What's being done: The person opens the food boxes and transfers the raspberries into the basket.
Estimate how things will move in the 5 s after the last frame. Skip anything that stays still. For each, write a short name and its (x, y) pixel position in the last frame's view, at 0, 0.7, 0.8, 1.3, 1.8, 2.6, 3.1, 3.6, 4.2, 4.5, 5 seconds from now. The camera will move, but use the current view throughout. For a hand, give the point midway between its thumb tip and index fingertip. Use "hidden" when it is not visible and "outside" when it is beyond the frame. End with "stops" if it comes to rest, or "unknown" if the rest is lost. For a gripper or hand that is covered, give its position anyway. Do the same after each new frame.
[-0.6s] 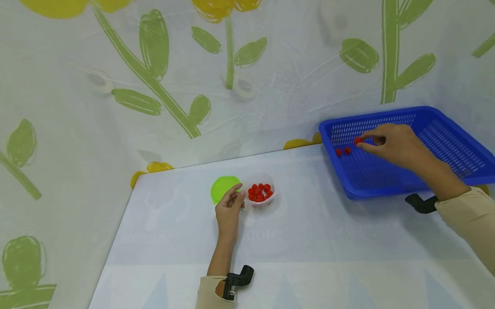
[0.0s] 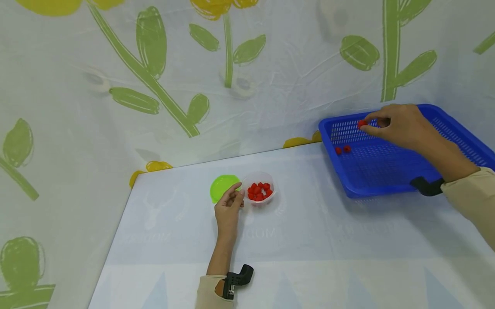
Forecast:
red raspberry: (362, 124) (356, 122) (355, 126) (356, 137) (357, 141) (354, 147) stops
right hand: (364, 128) (356, 126) (356, 128) (356, 141) (357, 145) (356, 149) (357, 144) (349, 138) (323, 143) (306, 153) (284, 169)

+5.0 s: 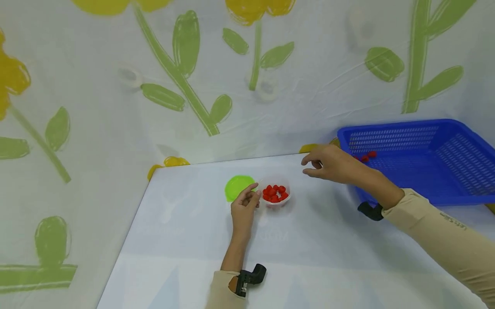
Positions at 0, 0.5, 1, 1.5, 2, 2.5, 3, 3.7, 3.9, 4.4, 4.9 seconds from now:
red raspberry: hidden hidden hidden hidden (281, 189) (282, 186) (296, 177) (353, 152) (362, 150) (378, 143) (385, 138)
right hand: (304, 172) (286, 180) (281, 188) (282, 194) (282, 196) (281, 190) (295, 180) (355, 156) (364, 152) (381, 142) (386, 135)

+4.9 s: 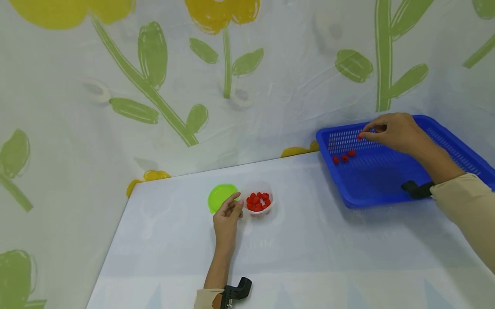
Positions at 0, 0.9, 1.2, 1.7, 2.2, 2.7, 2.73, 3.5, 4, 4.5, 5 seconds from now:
red raspberry: (360, 137) (359, 141) (360, 145) (359, 148) (360, 151) (359, 154) stops
right hand: (361, 135) (360, 139) (360, 143) (362, 145) (362, 149) (362, 152) (361, 152) (354, 145) (343, 147) (328, 157) (310, 168)

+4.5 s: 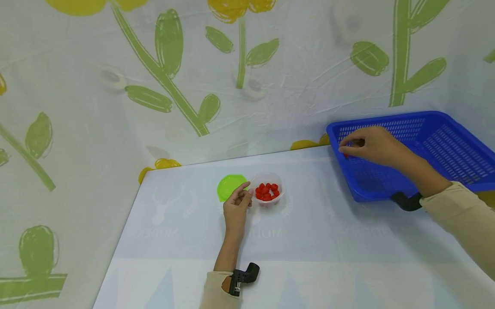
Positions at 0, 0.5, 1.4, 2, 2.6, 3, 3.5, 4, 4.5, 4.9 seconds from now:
right hand: (340, 151) (322, 161) (298, 172) (285, 177) (271, 186) (267, 191) (264, 191) (265, 192) (267, 190) (272, 185)

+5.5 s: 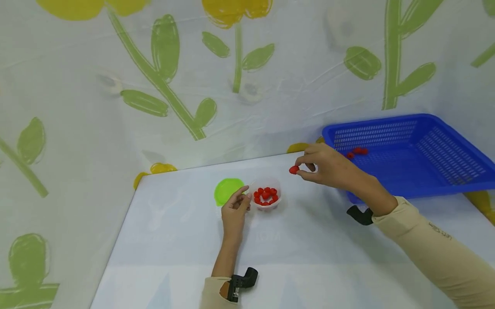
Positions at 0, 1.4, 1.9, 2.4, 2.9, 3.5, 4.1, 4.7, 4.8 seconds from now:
red raspberry: (294, 170) (357, 147) (371, 136) (375, 131) (375, 133) (373, 144) (372, 147) stops
right hand: (298, 173) (361, 150) (375, 140) (379, 133) (378, 135) (376, 146) (377, 149) stops

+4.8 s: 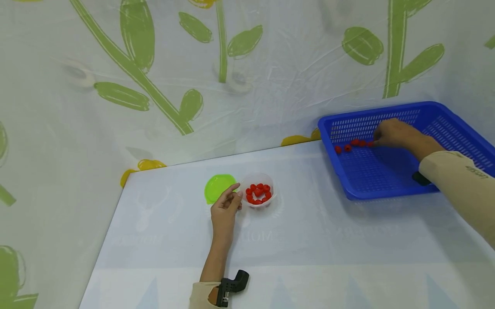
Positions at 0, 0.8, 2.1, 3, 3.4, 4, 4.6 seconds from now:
right hand: (375, 144) (370, 135) (316, 159) (285, 179) (277, 184) (264, 191) (256, 195)

